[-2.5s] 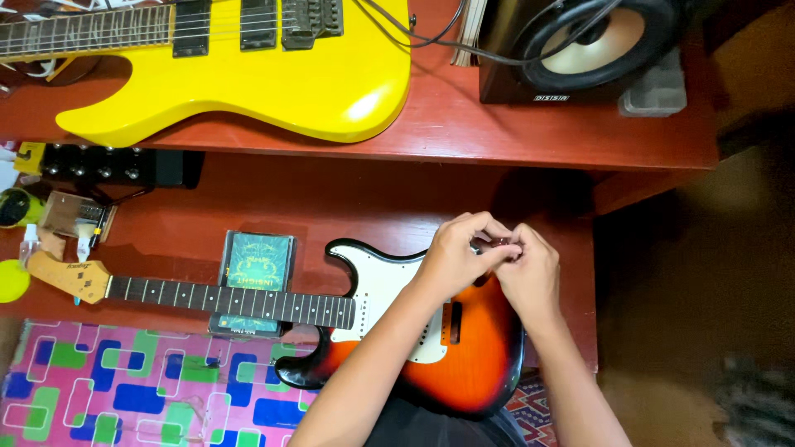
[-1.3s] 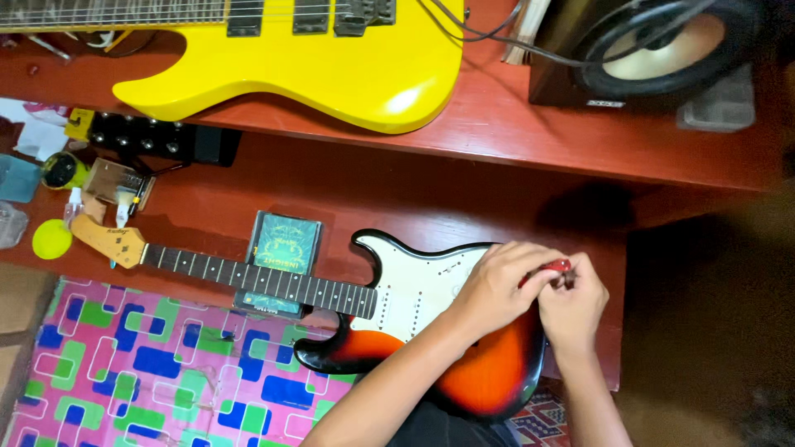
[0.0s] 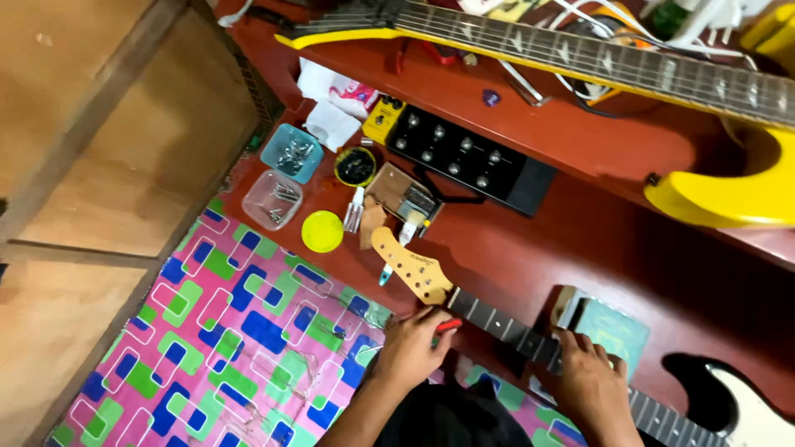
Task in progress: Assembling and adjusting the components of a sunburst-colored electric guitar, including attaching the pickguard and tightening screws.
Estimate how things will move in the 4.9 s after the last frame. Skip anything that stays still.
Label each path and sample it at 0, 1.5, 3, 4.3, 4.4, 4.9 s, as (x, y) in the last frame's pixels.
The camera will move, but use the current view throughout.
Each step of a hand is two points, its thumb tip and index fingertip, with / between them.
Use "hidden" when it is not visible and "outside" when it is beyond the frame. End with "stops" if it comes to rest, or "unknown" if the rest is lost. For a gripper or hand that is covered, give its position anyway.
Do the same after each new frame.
red-handled screwdriver: (447, 327) (237, 212) (232, 212) (250, 221) (248, 221) (244, 218)
left hand: (450, 330)/(449, 328) (237, 215)/(238, 226) (230, 215)/(236, 223) (250, 221)/(261, 216) stops
right hand: (528, 366)/(557, 329) (275, 211)/(277, 211) (270, 218)/(271, 214) (268, 222)/(276, 220) stops

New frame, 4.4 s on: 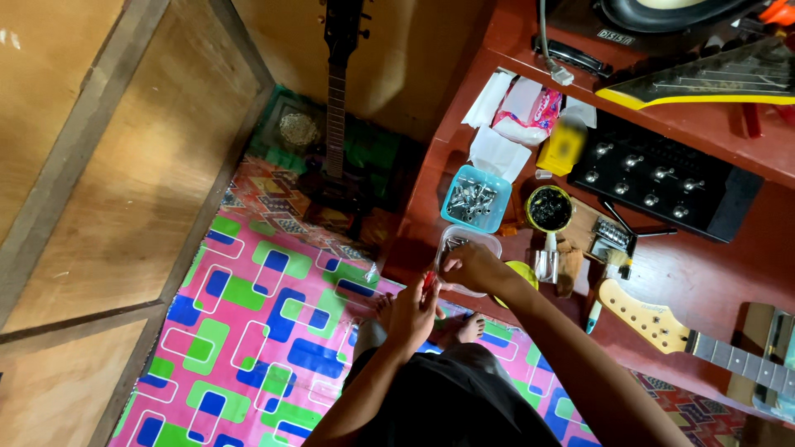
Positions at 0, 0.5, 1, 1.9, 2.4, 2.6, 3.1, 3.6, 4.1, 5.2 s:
red-handled screwdriver: (429, 283) (429, 282) (428, 282) (391, 297) (415, 292) (417, 284) (427, 283) (431, 286) (383, 279) (393, 259)
handful of small metal screws: hidden hidden hidden hidden hidden hidden hidden (423, 308) (376, 297) (387, 281)
left hand: (438, 285)/(435, 276) (441, 284)/(440, 279) (445, 283)/(444, 276) (383, 283)/(395, 274) (399, 290)/(425, 256) (401, 280)/(438, 246) (411, 277)/(456, 251) (411, 274)/(452, 252) (361, 267)/(394, 238) (369, 252)/(400, 219)
right hand: (439, 279)/(439, 272) (445, 277)/(443, 272) (459, 296)/(448, 287) (459, 297)/(458, 293) (412, 334)/(402, 319) (421, 333)/(412, 317) (434, 320)/(422, 297) (458, 338)/(449, 324) (455, 273)/(455, 269) (454, 278)/(472, 279)

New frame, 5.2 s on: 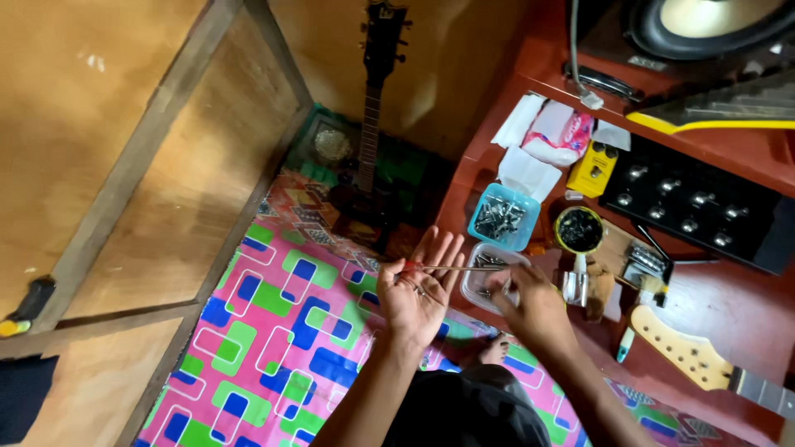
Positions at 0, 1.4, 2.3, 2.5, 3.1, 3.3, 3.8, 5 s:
red-handled screwdriver: (425, 267) (426, 295) (459, 291) (549, 317) outside outside outside outside
handful of small metal screws: (419, 288) (417, 317) (453, 312) (542, 351) outside outside hidden hidden
left hand: (402, 259)/(433, 230) (402, 285)/(435, 256) (444, 283)/(476, 256) (539, 303)/(574, 283) (788, 423)/outside outside outside outside
right hand: (484, 290)/(502, 292) (495, 289)/(500, 289) (526, 343)/(521, 331) (560, 371)/(563, 369) outside outside outside outside

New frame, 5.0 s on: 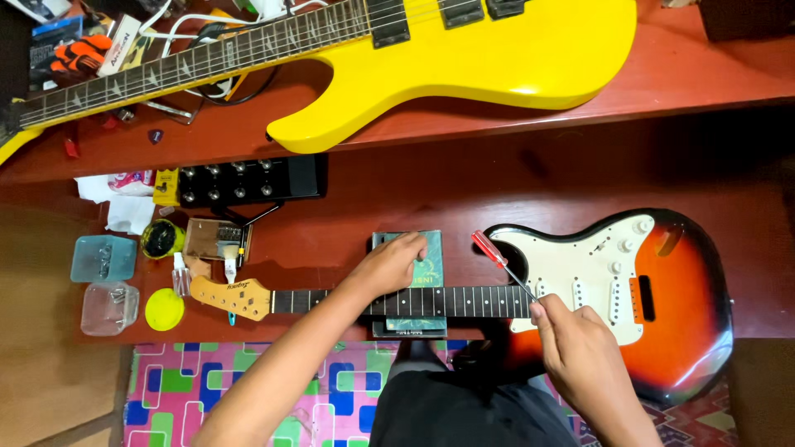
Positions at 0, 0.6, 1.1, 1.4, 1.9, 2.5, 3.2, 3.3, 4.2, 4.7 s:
red-handled screwdriver: (499, 261) (515, 270) (487, 265) (464, 252) (441, 228) (411, 248) (402, 249) (402, 250) (400, 249) (491, 248)
left hand: (400, 262)/(418, 259) (392, 262)/(415, 259) (394, 256)/(412, 254) (398, 252)/(412, 256) (391, 282)/(396, 254) (408, 277)/(409, 262) (419, 279)/(415, 263) (421, 279)/(415, 263) (416, 271)/(412, 265) (417, 273)/(402, 269)
right hand: (535, 316)/(547, 327) (546, 327)/(560, 340) (517, 315)/(529, 330) (492, 294)/(504, 307) (457, 262)/(454, 265) (430, 279)/(433, 268) (427, 273)/(426, 263) (427, 271)/(426, 262) (424, 271)/(426, 263) (504, 290)/(504, 290)

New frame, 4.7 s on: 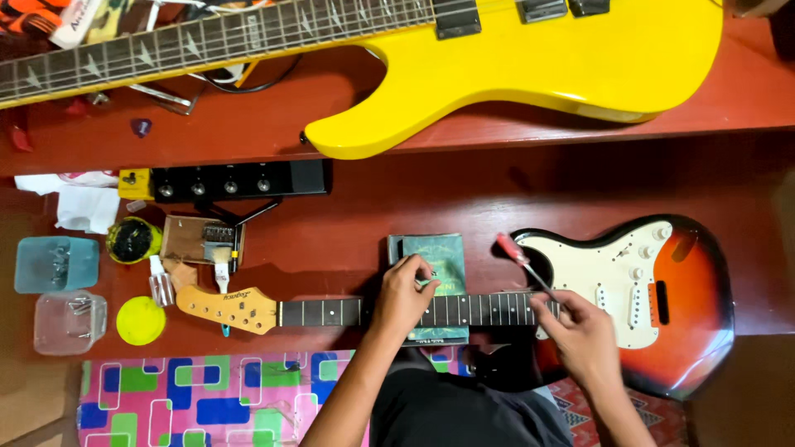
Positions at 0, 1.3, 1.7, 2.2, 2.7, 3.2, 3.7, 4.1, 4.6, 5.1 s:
red-handled screwdriver: (519, 258) (586, 307) (585, 300) (599, 298) (704, 339) (672, 346) (665, 350) (645, 355) (666, 350) (697, 344)
small pickguard screw: hidden (598, 338) (589, 339) (593, 339) (633, 353) (613, 347) (609, 344) (610, 346) hidden hidden
left hand: (437, 283)/(424, 280) (567, 342)/(569, 339) (567, 343)/(568, 342) (570, 343)/(569, 341) (602, 347)/(602, 341) (602, 348)/(605, 345) (602, 347)/(604, 344) (603, 348)/(607, 344) (745, 398)/(743, 391) (688, 357)/(699, 332)
right hand: (535, 304)/(532, 302) (596, 344)/(598, 352) (591, 340)/(591, 343) (600, 345)/(604, 344) (663, 360)/(664, 356) (634, 349)/(632, 346) (630, 349)/(628, 348) (621, 352)/(620, 350) (621, 353)/(625, 360) (729, 368)/(706, 355)

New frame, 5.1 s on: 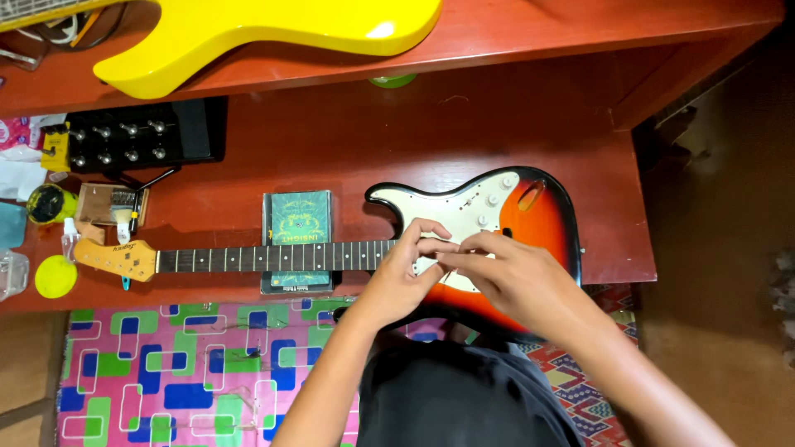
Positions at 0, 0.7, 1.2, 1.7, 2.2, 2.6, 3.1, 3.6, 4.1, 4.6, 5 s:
red-handled screwdriver: (442, 252) (457, 315) (459, 295) (449, 256) (285, 224) (228, 235) (233, 239) (237, 236) (372, 257) (457, 262) (481, 257)
small pickguard screw: hidden hidden hidden hidden hidden hidden (307, 226) (313, 232) (489, 227) (494, 225) (503, 222)
left hand: (439, 267)/(445, 242) (459, 316)/(475, 283) (458, 297)/(469, 278) (443, 264)/(451, 250) (292, 228)/(306, 218) (234, 236)/(244, 223) (238, 241)/(249, 229) (240, 238)/(250, 225) (373, 261)/(384, 246) (462, 266)/(469, 252) (470, 261)/(490, 246)
right hand: (468, 273)/(444, 260) (471, 325)/(460, 298) (475, 305)/(456, 284) (456, 266)/(461, 257) (342, 221)/(340, 216) (300, 232)/(302, 224) (305, 233)/(309, 228) (311, 232)/(313, 228) (492, 224)/(496, 232) (495, 220)/(501, 227) (507, 219)/(503, 222)

